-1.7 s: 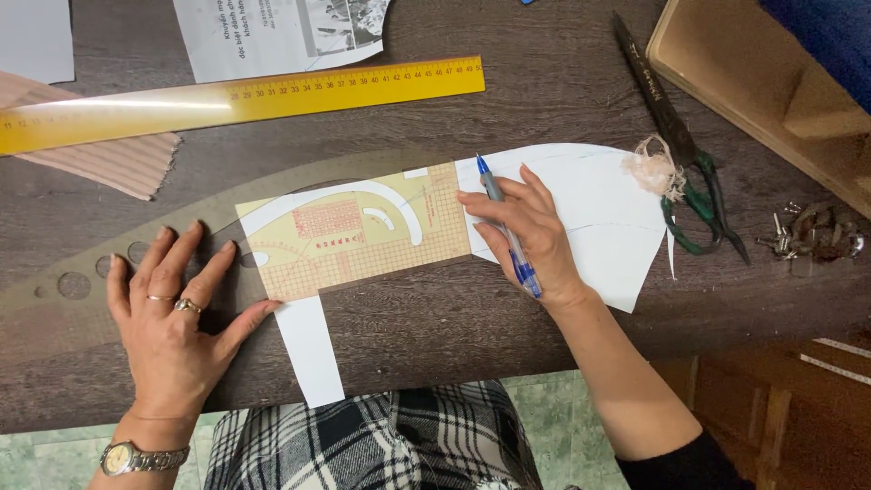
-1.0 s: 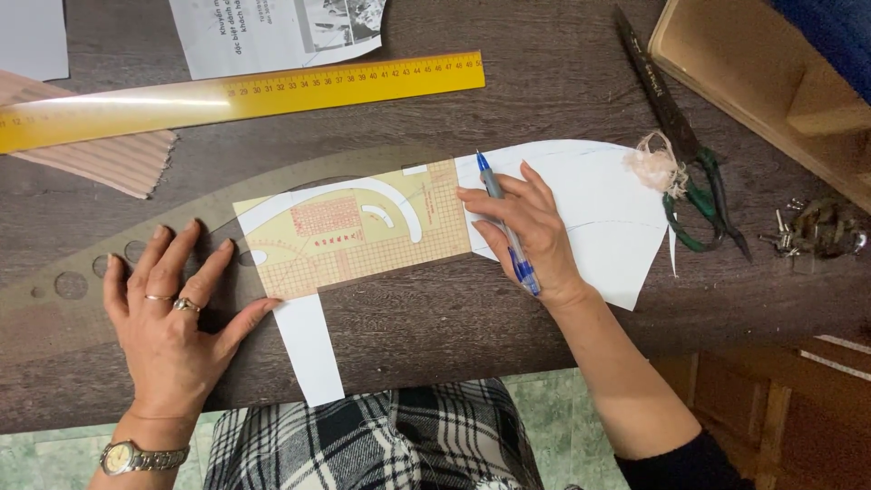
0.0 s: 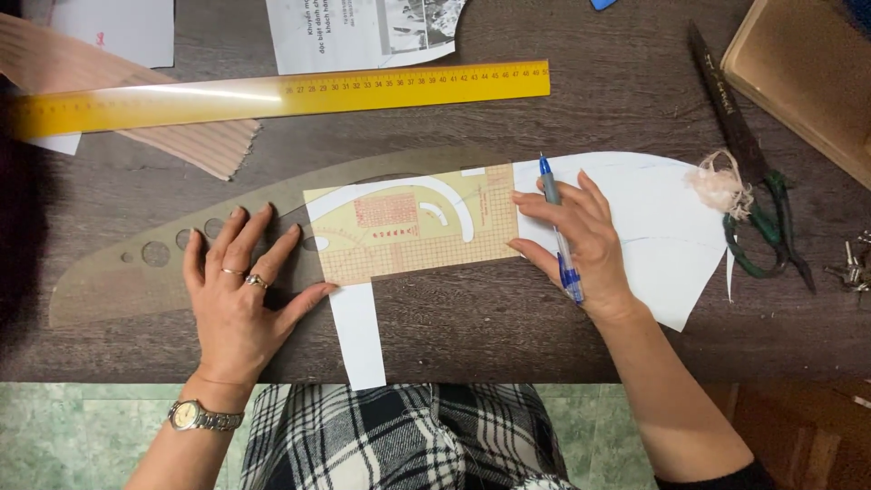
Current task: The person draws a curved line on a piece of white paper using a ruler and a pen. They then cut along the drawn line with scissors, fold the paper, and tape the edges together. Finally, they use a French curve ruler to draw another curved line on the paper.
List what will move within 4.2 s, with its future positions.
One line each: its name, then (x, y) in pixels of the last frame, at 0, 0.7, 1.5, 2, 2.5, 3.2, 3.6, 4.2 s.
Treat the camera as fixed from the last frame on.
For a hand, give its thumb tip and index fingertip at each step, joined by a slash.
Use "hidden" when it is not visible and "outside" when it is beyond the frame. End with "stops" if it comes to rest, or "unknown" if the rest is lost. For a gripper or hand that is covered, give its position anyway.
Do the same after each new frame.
blue ballpoint pen: (561, 229) (558, 228) (562, 226) (584, 207) (579, 203) (583, 227) (589, 260) (586, 249)
left hand: (329, 284)/(295, 232) (322, 276)/(302, 230) (481, 247)/(504, 217) stops
right hand: (510, 243)/(525, 207) (508, 244)/(523, 206) (529, 224)/(525, 195) (552, 188)/(542, 171) (552, 183)/(540, 167) (549, 213)/(539, 203) (555, 246)/(546, 241) (552, 242)/(544, 242)

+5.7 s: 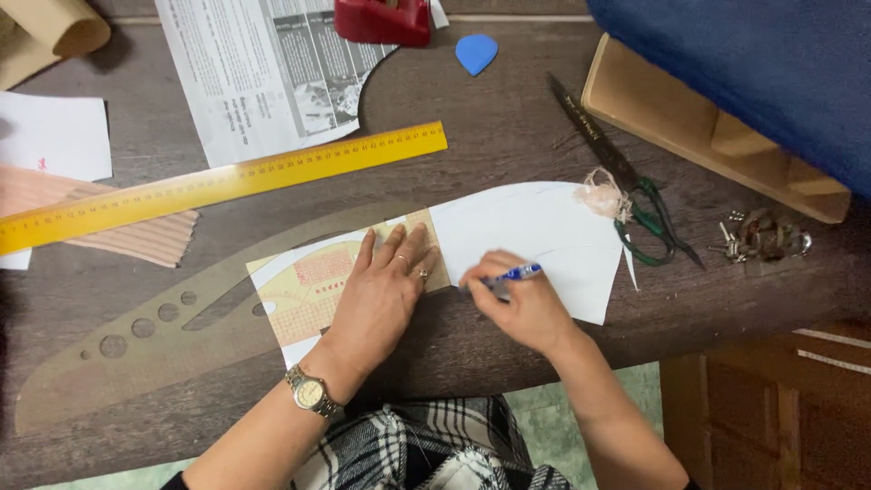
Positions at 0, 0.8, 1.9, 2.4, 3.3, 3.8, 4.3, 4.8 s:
translucent French curve ruler: (252, 306) (246, 318) (55, 235) (15, 241) outside stops
blue ballpoint pen: (504, 276) (499, 256) stops
left hand: (417, 288)/(434, 258) (197, 324)/(173, 291) (27, 264)/(5, 259) (138, 250)/(133, 246) (274, 257)/(271, 241) (221, 251)/(216, 230) (219, 234)/(201, 198) (234, 200)/(224, 175)
right hand: (468, 280)/(462, 283) (477, 251)/(468, 231) (480, 250)/(473, 239) stops

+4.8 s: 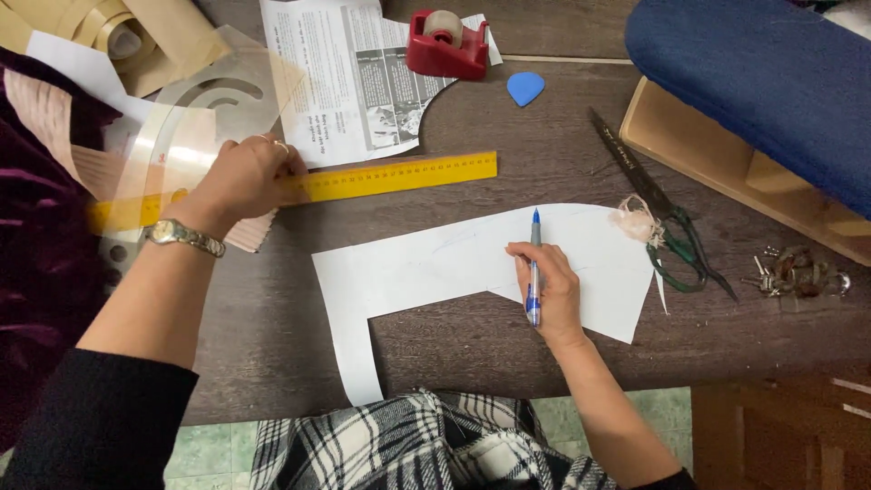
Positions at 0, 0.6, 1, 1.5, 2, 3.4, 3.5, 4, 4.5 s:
blue ballpoint pen: (535, 267) (534, 268) (534, 268) (534, 270) (573, 257) (544, 250) (547, 249) (479, 274) (466, 299)
white paper pattern piece: (474, 257) (474, 257) (474, 257) (472, 259) (454, 263) (319, 278) (319, 278) (319, 278) (326, 288)
yellow straight ruler: (297, 189) (332, 144) (329, 176) (326, 181) (326, 181) (326, 181) (326, 181) (327, 180) (324, 168)
left hand: (303, 199)/(297, 177) (339, 132)/(342, 139) (361, 183)/(353, 156) (430, 241)/(425, 215) (423, 248)/(419, 237) (388, 317)/(414, 331) (422, 354)/(433, 369) (339, 195)/(334, 163) (318, 159)/(325, 165)
right hand: (519, 255)/(509, 246) (518, 257)/(507, 248) (518, 257)/(507, 248) (518, 259)/(508, 249) (554, 248)/(551, 228) (513, 248)/(520, 223) (517, 246)/(523, 221) (449, 280)/(447, 246) (443, 306)/(436, 284)

